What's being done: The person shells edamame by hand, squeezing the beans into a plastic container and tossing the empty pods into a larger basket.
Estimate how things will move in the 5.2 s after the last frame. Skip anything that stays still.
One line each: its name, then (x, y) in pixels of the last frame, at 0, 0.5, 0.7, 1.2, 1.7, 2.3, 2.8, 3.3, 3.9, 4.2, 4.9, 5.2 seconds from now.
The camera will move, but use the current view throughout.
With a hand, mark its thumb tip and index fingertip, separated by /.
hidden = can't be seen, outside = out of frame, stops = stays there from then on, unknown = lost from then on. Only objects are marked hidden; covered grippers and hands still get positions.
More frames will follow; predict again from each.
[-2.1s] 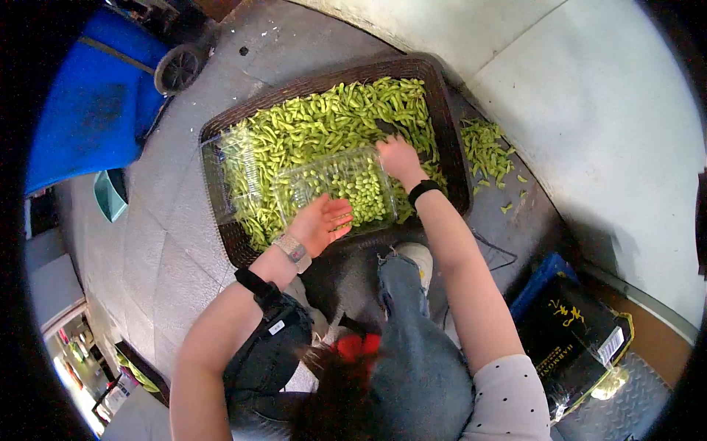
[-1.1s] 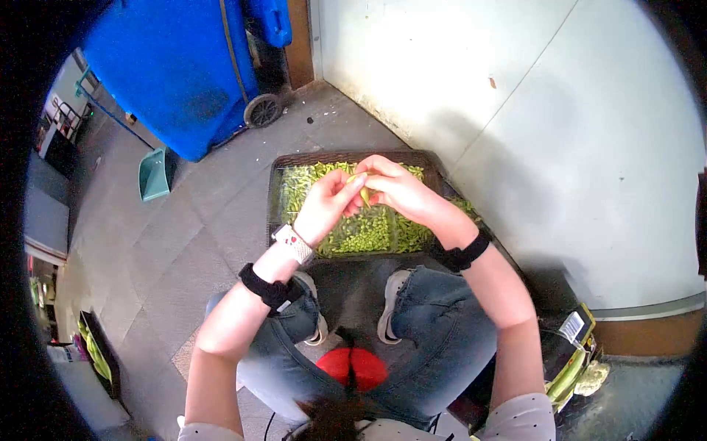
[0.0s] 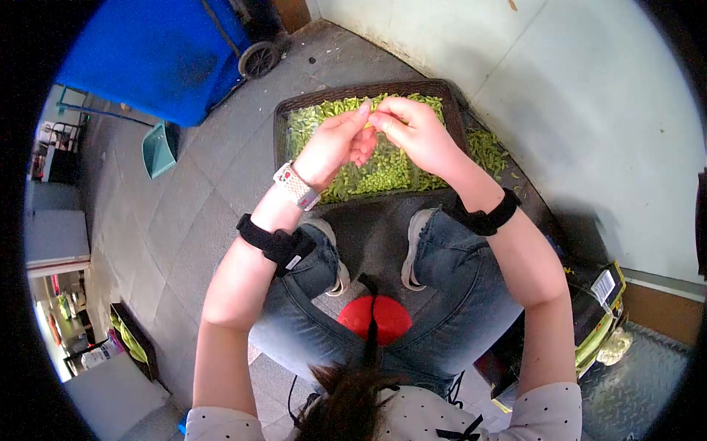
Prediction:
green edamame pod: (372, 112) (358, 143) (370, 129) (375, 130) (375, 114) (359, 121) (350, 123) (362, 130) (387, 121) (360, 126) (372, 127) (398, 120)
left hand: (366, 105)/(369, 134) (359, 128)/(345, 157) (360, 117)/(364, 128) (364, 120)/(364, 120) (364, 120)/(362, 116) (349, 111)/(348, 119) (347, 117)/(356, 121) (351, 120)/(358, 115) (342, 112)/(350, 116) (349, 113)/(354, 117) (358, 119)/(370, 116) (339, 116)/(361, 127)
right hand: (374, 117)/(379, 127) (363, 156)/(369, 141) (366, 139)/(375, 134) (366, 139)/(371, 132) (379, 115)/(375, 126) (364, 133)/(367, 126) (371, 149)/(370, 137) (371, 142)/(376, 133) (398, 107)/(392, 125) (368, 133)/(368, 136) (386, 129)/(382, 127) (411, 124)/(410, 125)

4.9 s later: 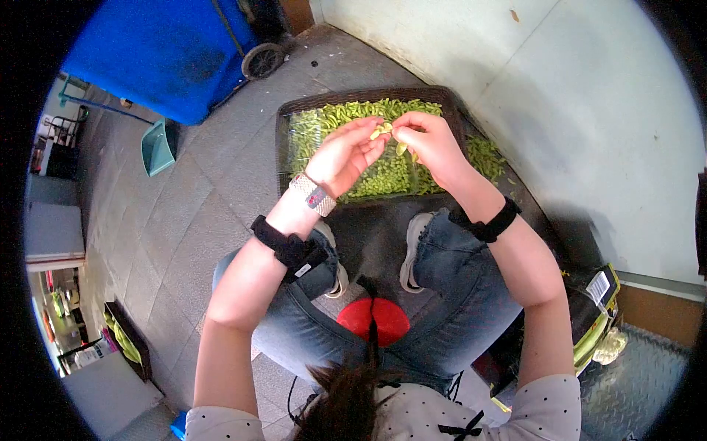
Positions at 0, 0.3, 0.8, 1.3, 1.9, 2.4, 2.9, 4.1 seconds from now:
green edamame pod: (382, 130) (406, 125) (514, 126) hidden hidden hidden hidden hidden
green edamame pod: hidden hidden hidden (428, 123) (397, 126) (401, 131) (391, 138) (400, 133)
left hand: (370, 121)/(380, 120) (348, 119)/(367, 130) (345, 116)/(362, 119) (386, 120)/(397, 117) (394, 130)/(396, 142) (397, 136)/(398, 145) (386, 121)/(404, 141) (391, 141)/(400, 141)
right hand: (396, 132)/(392, 130) (417, 129)/(416, 130) (525, 129)/(528, 134) (437, 109)/(422, 115) (400, 120)/(395, 125) (402, 121)/(404, 143) (400, 132)/(409, 148) (410, 119)/(415, 144)

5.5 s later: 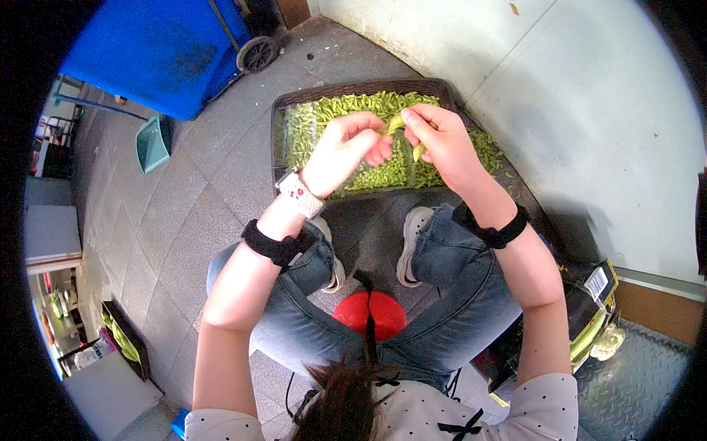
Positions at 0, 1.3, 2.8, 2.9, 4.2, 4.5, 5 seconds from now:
green edamame pod: (394, 123) (393, 122) (402, 120) (407, 115) (406, 117) (398, 121) (436, 123)
left hand: (380, 134)/(388, 136) (382, 115)/(392, 125) (389, 120)/(393, 114) (391, 126)/(390, 117) (402, 127)/(401, 111) (387, 120)/(397, 120) (351, 128)/(355, 130)
right hand: (408, 115)/(408, 137) (405, 125)/(400, 126) (406, 128)/(407, 129) (416, 117)/(417, 118) (410, 118)/(410, 124) (397, 123)/(399, 129) (437, 131)/(446, 134)

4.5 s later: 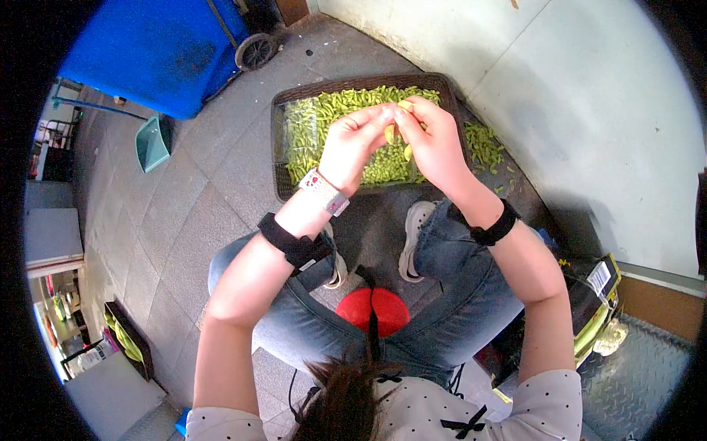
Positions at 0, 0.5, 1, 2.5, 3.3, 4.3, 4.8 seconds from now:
green edamame pod: (398, 114) (436, 116) (511, 122) hidden hidden hidden hidden
left hand: (386, 112)/(396, 112) (350, 123)/(355, 125) (344, 107)/(351, 109) (384, 109)/(385, 134) (391, 107)/(392, 129) (376, 100)/(381, 122) (383, 108)/(375, 136)
right hand: (397, 115)/(399, 122) (438, 124)/(447, 127) (533, 108)/(533, 105) (386, 130)/(407, 123) (409, 96)/(401, 130) (398, 110)/(402, 106) (405, 109)/(407, 104)

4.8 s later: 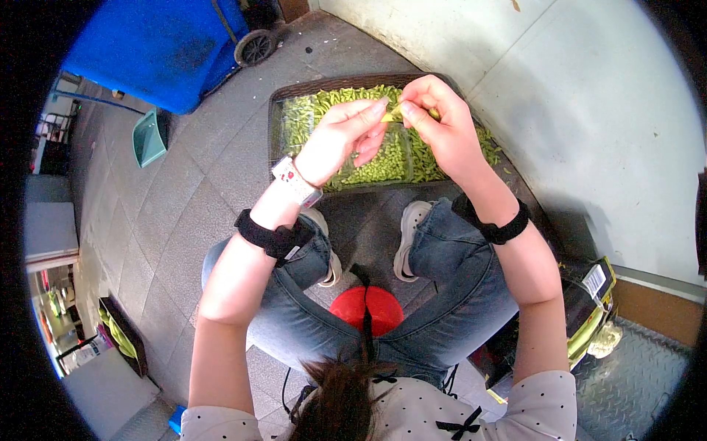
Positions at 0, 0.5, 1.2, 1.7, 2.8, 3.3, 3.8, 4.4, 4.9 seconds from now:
left hand: (383, 105)/(374, 134) (380, 96)/(391, 121) (373, 100)/(386, 123) (378, 107)/(386, 122) (391, 112)/(388, 122) (389, 118)/(386, 122) (386, 116)/(394, 112) (378, 114)/(383, 110) (376, 114)/(385, 110)
right hand: (405, 107)/(407, 102) (410, 109)/(414, 103) (414, 100)/(414, 113) (404, 119)/(401, 112) (403, 121)/(412, 120) (400, 125)/(408, 122) (407, 113)/(406, 113) (397, 119)/(398, 114) (412, 111)/(408, 111)

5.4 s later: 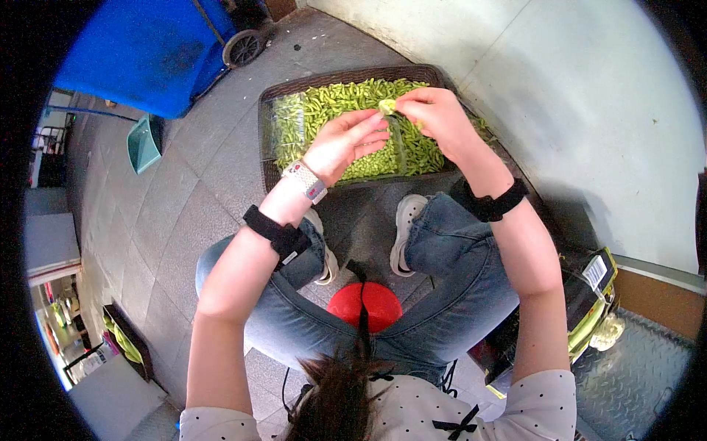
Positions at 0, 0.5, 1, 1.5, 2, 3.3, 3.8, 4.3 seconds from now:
green edamame pod: (388, 106) (424, 88) hidden hidden hidden hidden hidden hidden
green edamame pod: hidden hidden (516, 102) (386, 102) (375, 102) stops
left hand: (374, 114)/(383, 117) (350, 114)/(352, 113) (351, 103)/(361, 107) (369, 106)/(380, 109) (365, 104)/(370, 98) (360, 104)/(365, 101) stops
right hand: (402, 107)/(398, 110) (434, 90)/(431, 93) (511, 87)/(504, 86) (397, 97)/(387, 91) (385, 104)/(380, 97) (381, 106)/(376, 98) (386, 95)/(379, 94) (382, 98)/(379, 97)

